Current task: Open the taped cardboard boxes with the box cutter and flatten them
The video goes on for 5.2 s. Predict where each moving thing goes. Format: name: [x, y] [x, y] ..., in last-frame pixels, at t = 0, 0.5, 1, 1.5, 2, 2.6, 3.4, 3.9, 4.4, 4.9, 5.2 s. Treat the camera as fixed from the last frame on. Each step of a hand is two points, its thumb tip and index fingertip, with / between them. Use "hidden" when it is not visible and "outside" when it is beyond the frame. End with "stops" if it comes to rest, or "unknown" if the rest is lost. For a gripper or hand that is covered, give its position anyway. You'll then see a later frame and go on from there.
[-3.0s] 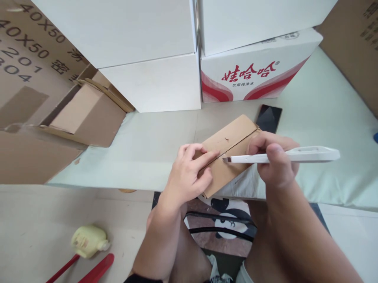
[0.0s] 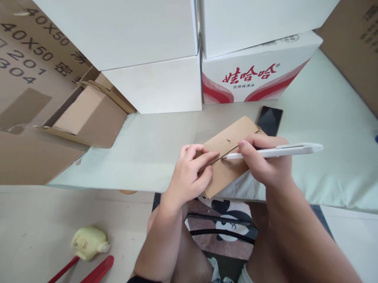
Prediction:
white box cutter: [274, 152] [275, 154] [275, 154] [276, 155] [276, 157] [276, 158] [276, 158] [298, 152] [321, 148] hidden hidden
small brown cardboard box: [232, 154] [233, 155] [233, 154] [232, 154] [232, 154] [232, 154] [232, 154] [232, 154] [234, 153] [224, 153] [221, 155]
left hand: [208, 165]/[219, 155] [208, 164]/[218, 154] [208, 165]/[219, 155] [208, 165]/[218, 155] [208, 164]/[218, 155] [208, 162]/[216, 154] [209, 162]/[215, 154] [208, 162]/[215, 154] [207, 159]/[211, 154] [186, 148]/[187, 148] [183, 147]/[185, 147]
right hand: [238, 141]/[245, 160] [239, 143]/[245, 160] [240, 144]/[245, 161] [239, 144]/[244, 160] [242, 145]/[244, 162] [241, 145]/[244, 162] [241, 146]/[244, 162] [275, 139]/[252, 156] [357, 120]/[345, 131] [260, 131]/[256, 140] [250, 150]/[249, 150]

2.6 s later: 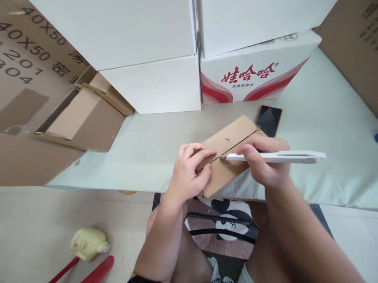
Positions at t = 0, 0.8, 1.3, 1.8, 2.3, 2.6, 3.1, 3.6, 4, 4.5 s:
white box cutter: [275, 157] [275, 158] [297, 151] [320, 147] hidden hidden hidden hidden hidden hidden
small brown cardboard box: [231, 154] [231, 154] [231, 154] [233, 153] [223, 152] [220, 154] [225, 166] [223, 169] [213, 167] [212, 162]
left hand: [207, 162]/[215, 154] [208, 162]/[214, 154] [207, 162]/[214, 154] [206, 159]/[209, 153] [185, 148]/[186, 148] [182, 147]/[183, 147] [176, 147]/[186, 151] [162, 147]/[174, 151] [171, 149]/[180, 153] [175, 150]/[166, 162]
right hand: [239, 145]/[243, 162] [240, 146]/[243, 162] [273, 138]/[251, 156] [356, 118]/[344, 130] [259, 130]/[255, 139] [249, 149]/[248, 150] [284, 131]/[259, 143] [292, 156]/[244, 172] [257, 152]/[236, 164] [257, 146]/[237, 159]

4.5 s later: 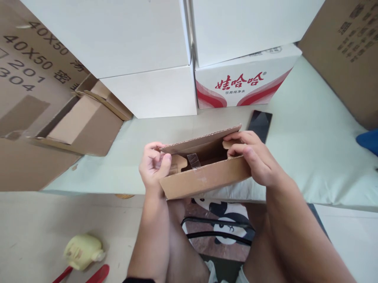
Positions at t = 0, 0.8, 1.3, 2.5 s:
left hand: [170, 153]/[162, 164] [177, 157]/[187, 163] [176, 156]/[184, 163] [172, 155]/[171, 166]
right hand: [244, 148]/[229, 161] [243, 146]/[230, 161] [245, 146]/[235, 163] [251, 138]/[248, 150]

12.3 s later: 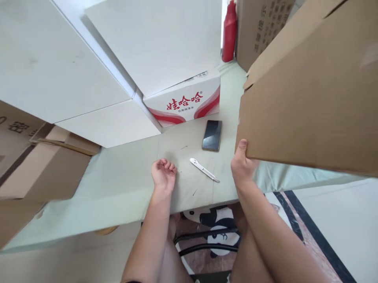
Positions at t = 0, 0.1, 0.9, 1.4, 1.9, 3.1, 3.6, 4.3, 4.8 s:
small brown cardboard box: [313, 102] [310, 87] [250, 94] [233, 83] [232, 77] [228, 112] stops
small brown cardboard box: [44, 173] [44, 173] [44, 173] [44, 173] [44, 173] [44, 173] [44, 173] [48, 193] [73, 188]
left hand: [162, 160]/[163, 164] [165, 159]/[167, 164] [256, 137]/[244, 141] [236, 110]/[236, 118] [238, 100]/[235, 109] [144, 178]/[140, 187] [104, 189]/[106, 200] [96, 194]/[98, 207] [80, 201]/[84, 214]

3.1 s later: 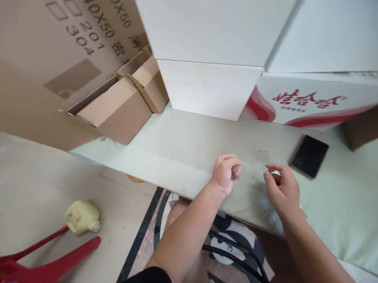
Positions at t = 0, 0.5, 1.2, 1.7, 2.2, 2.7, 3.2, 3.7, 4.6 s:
small brown cardboard box: [112, 110] [112, 110] [117, 120] [149, 131] [259, 151] [262, 166] [269, 176] [272, 168] [246, 166]
left hand: [242, 163]/[226, 169] [180, 147]/[174, 158] [171, 148]/[166, 161] [180, 152]/[172, 166] [182, 156]/[184, 166] [226, 145]/[225, 144] [223, 161]/[236, 150] [239, 151]/[239, 151] [225, 140]/[221, 138]
right hand: [265, 174]/[265, 170] [175, 140]/[169, 133] [129, 102]/[130, 100] [172, 132]/[175, 131] [299, 170]/[296, 175] [317, 206]/[311, 205] [356, 205]/[331, 185] [308, 177]/[301, 157] [264, 205]/[276, 173]

